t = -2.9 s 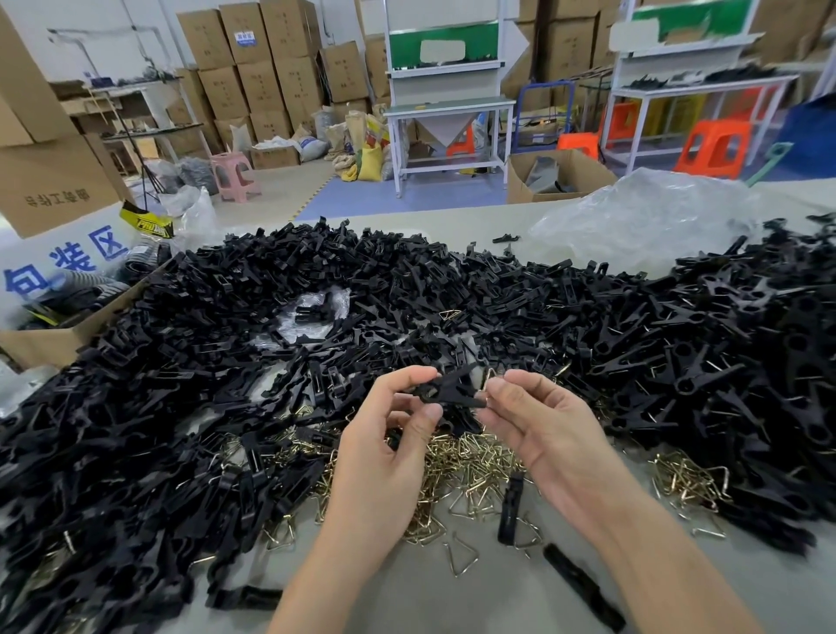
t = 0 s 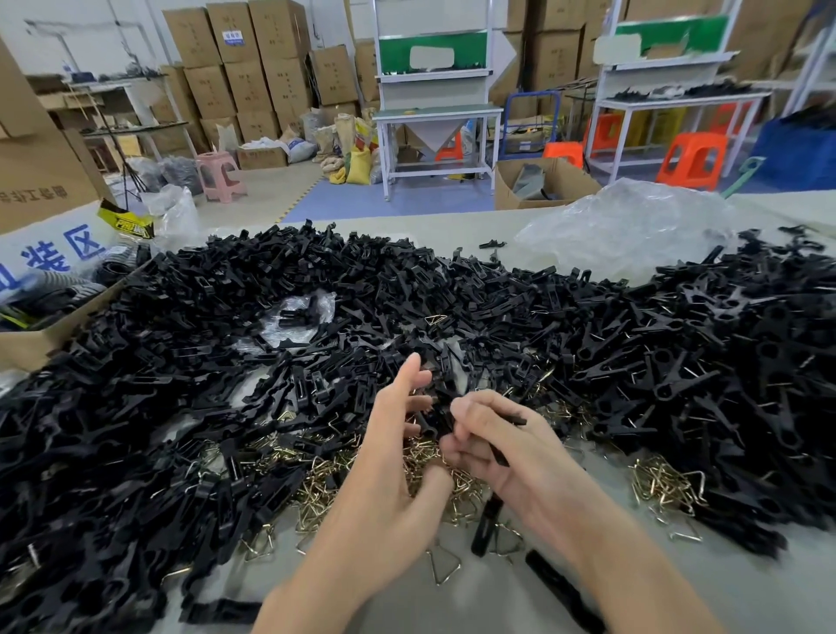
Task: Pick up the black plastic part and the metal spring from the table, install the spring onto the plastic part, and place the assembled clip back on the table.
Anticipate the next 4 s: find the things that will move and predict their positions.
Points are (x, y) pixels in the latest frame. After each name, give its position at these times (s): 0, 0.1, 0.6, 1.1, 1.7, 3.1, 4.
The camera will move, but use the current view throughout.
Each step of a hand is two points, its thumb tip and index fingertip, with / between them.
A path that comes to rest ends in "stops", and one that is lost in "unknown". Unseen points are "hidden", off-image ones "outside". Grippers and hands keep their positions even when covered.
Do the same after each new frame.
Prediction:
black plastic clip: (496, 438) (499, 439) (529, 414) hidden hidden hidden hidden
black plastic clip: hidden hidden hidden hidden (454, 434) (435, 409) (440, 407)
left hand: (439, 462)/(418, 358) (445, 468)/(433, 365) (432, 446)/(438, 373) (397, 426)/(384, 382) (392, 428)/(385, 402) (428, 422)/(428, 404) (429, 424)/(426, 400)
right hand: (487, 402)/(483, 403) (452, 419)/(446, 413) (488, 387)/(484, 394) (645, 287)/(560, 300) (429, 432)/(430, 413) (439, 424)/(441, 379) (487, 392)/(475, 362)

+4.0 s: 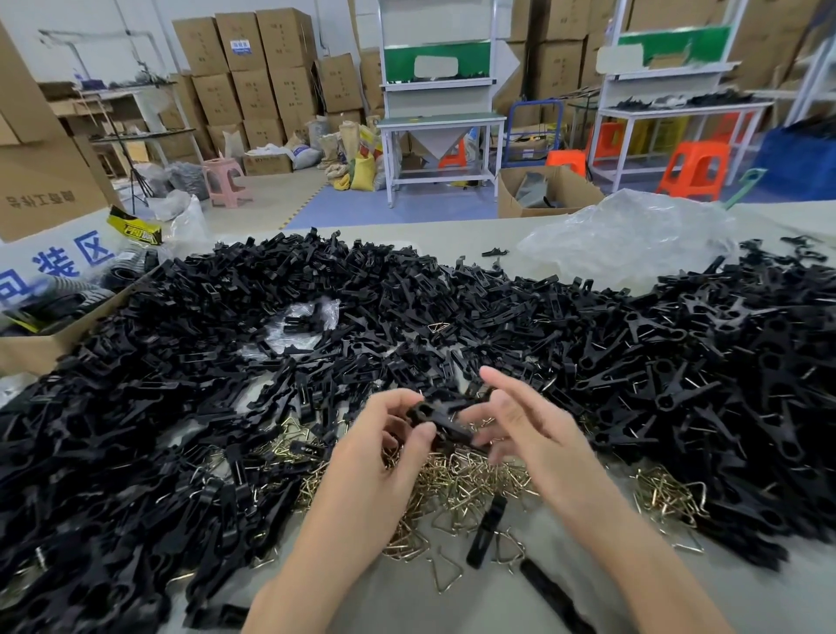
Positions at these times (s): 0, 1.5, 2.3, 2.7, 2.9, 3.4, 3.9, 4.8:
black plastic clip: (443, 416) (436, 416) (435, 414) (437, 415) (443, 420) (460, 428) (454, 419) (451, 415)
gold metal spring: hidden (493, 410) (470, 418) (486, 405) (486, 414) (482, 423) (477, 416) (480, 409)
left hand: (432, 432)/(428, 408) (436, 445)/(422, 410) (434, 444)/(424, 412) (436, 443)/(425, 411) (445, 451)/(433, 416) (455, 453)/(447, 421) (446, 439)/(442, 417) (445, 436)/(440, 410)
right hand: (490, 401)/(478, 371) (499, 399)/(487, 384) (495, 446)/(455, 403) (489, 405)/(477, 366) (490, 398)/(499, 362) (487, 400)/(494, 369) (484, 407)/(491, 361) (494, 402)/(494, 363)

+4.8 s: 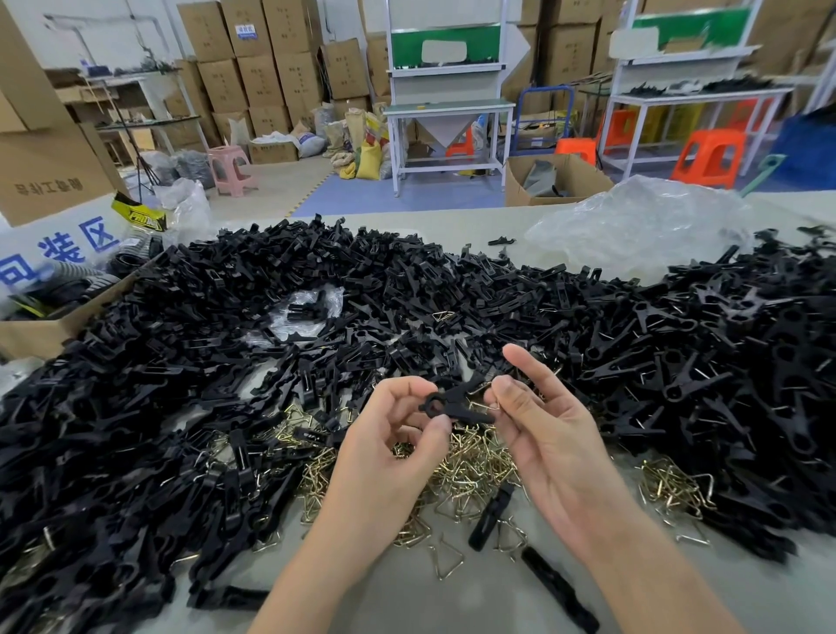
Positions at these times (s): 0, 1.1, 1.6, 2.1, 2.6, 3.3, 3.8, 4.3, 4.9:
black plastic clip: (455, 403) (462, 401) (496, 436) (478, 418) (473, 427) (467, 438) (473, 445) (473, 441) hidden
left hand: (448, 423)/(443, 398) (446, 420)/(450, 395) (473, 443)/(484, 414) (456, 444)/(465, 383) (484, 490)/(500, 406) (455, 472)/(480, 431) (452, 481)/(484, 418) (480, 493)/(492, 410) (416, 419)/(404, 376)
right hand: (498, 390)/(499, 351) (479, 379)/(474, 348) (458, 423)/(422, 386) (449, 419)/(441, 400) (441, 437)/(432, 399) (432, 466)/(419, 398) (440, 460)/(419, 445) (438, 447)/(424, 437) (707, 231)/(576, 242)

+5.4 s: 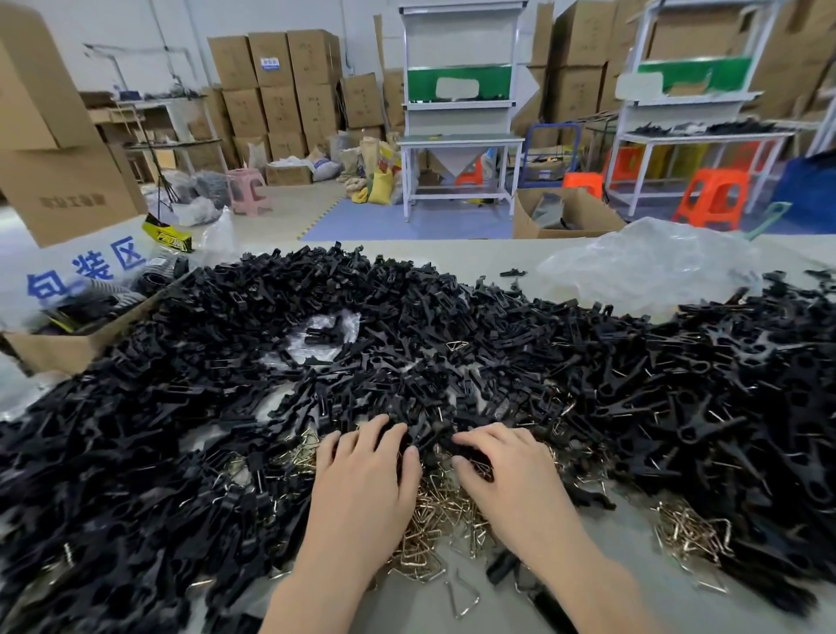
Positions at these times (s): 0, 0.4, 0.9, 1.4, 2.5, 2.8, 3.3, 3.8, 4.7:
black plastic clip half: hidden (401, 452) (407, 442) (401, 418) (435, 418) (438, 413) (458, 421) (472, 425) (446, 410)
black plastic clip half: (468, 451) (491, 451) (491, 408) (496, 407) (497, 430) (499, 427) (490, 434) (491, 437) (466, 421)
left hand: (413, 444)/(405, 419) (412, 448)/(408, 430) (420, 448)/(417, 419) (420, 431)/(414, 409) (433, 435)/(444, 399) (454, 444)/(439, 390) (455, 443)/(459, 406) (464, 450)/(466, 438) (438, 432)/(434, 397)
right hand: (452, 450)/(447, 428) (468, 445)/(459, 428) (476, 426)/(487, 382) (493, 425)/(492, 384) (472, 437)/(472, 428) (478, 429)/(473, 425) (470, 433)/(460, 420) (467, 446)/(463, 429) (502, 415)/(493, 422)

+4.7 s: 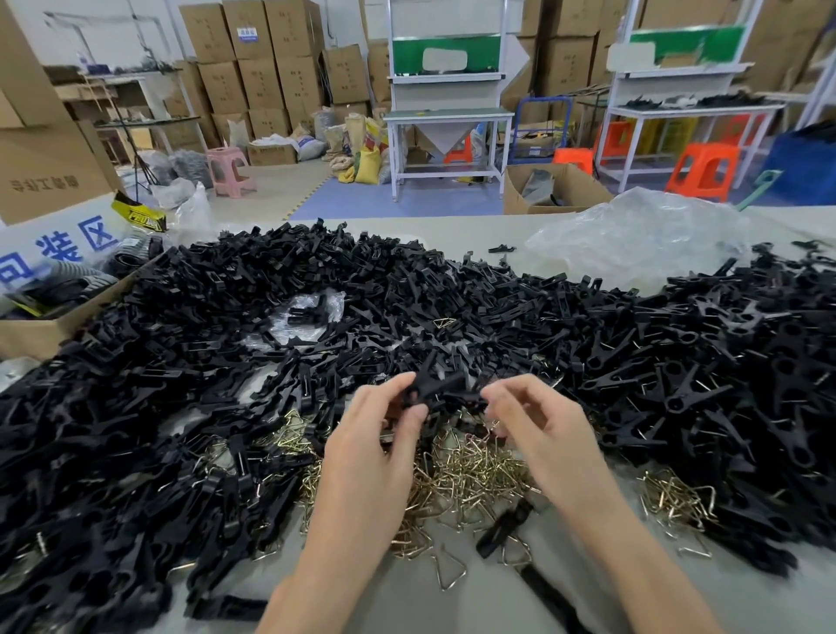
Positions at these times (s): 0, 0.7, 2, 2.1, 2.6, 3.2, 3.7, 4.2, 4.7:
black plastic clip half: (431, 386) (423, 382) (420, 380) (419, 380) (421, 382) (425, 385) (458, 403) (462, 409) (463, 412)
black plastic clip half: (452, 396) (442, 393) (438, 392) (437, 392) (439, 394) (443, 394) (464, 414) (469, 419) (468, 424)
gold metal spring: hidden hidden hidden hidden (464, 449) (467, 421) (489, 398) (484, 404) (485, 415)
left hand: (423, 409)/(419, 373) (421, 410)/(412, 371) (417, 408)/(409, 371) (418, 408)/(409, 371) (419, 408)/(411, 373) (421, 408)/(412, 372) (443, 429)/(449, 389) (448, 433)/(459, 393) (449, 432)/(462, 389)
right hand: (488, 390)/(479, 397) (455, 455)/(450, 454) (440, 464)/(437, 436) (448, 461)/(440, 453) (467, 444)/(463, 445) (478, 425)/(455, 412) (502, 403)/(491, 378) (499, 412)/(477, 379) (496, 414)/(470, 387)

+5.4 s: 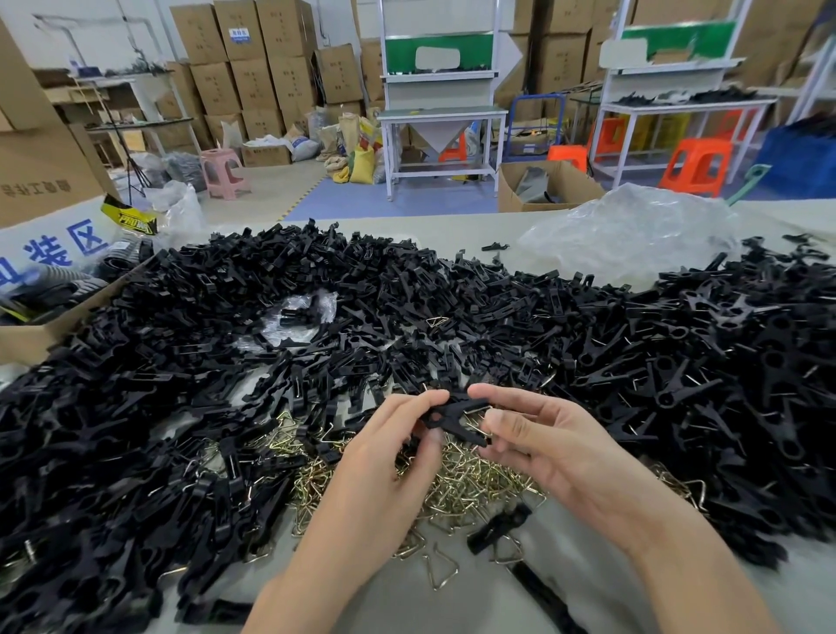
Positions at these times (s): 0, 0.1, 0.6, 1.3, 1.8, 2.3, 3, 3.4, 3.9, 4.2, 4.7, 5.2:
black plastic clip half: (456, 416) (457, 416) (462, 416) (471, 422) (478, 426) (516, 411) hidden hidden hidden hidden hidden hidden
black plastic clip half: (461, 429) (462, 429) (466, 428) (473, 427) (478, 426) (516, 411) hidden hidden hidden hidden hidden hidden
black plastic clip half: hidden hidden hidden hidden hidden hidden hidden hidden (418, 440) (420, 430) (430, 419) (433, 415)
black plastic clip half: hidden hidden hidden hidden hidden hidden hidden (456, 431) (458, 434) (460, 433) (462, 393) (476, 403)
left hand: (439, 434)/(451, 395) (438, 434)/(454, 396) (447, 433)/(462, 395) (450, 458)/(489, 422) (453, 483)/(475, 391) (449, 465)/(462, 386) (409, 432)/(407, 389) (427, 443)/(424, 417) (424, 441)/(428, 422) (426, 434)/(434, 423) (427, 420)/(449, 400) (452, 423)/(451, 402)
right hand: (487, 423)/(466, 389) (487, 423)/(465, 389) (481, 416)/(462, 381) (437, 443)/(413, 420) (438, 427)/(435, 416) (486, 380)/(484, 428) (605, 307)/(549, 305) (439, 427)/(437, 391) (439, 438)/(426, 414) (429, 432)/(422, 404) (457, 406)/(453, 371) (481, 404)/(467, 370)

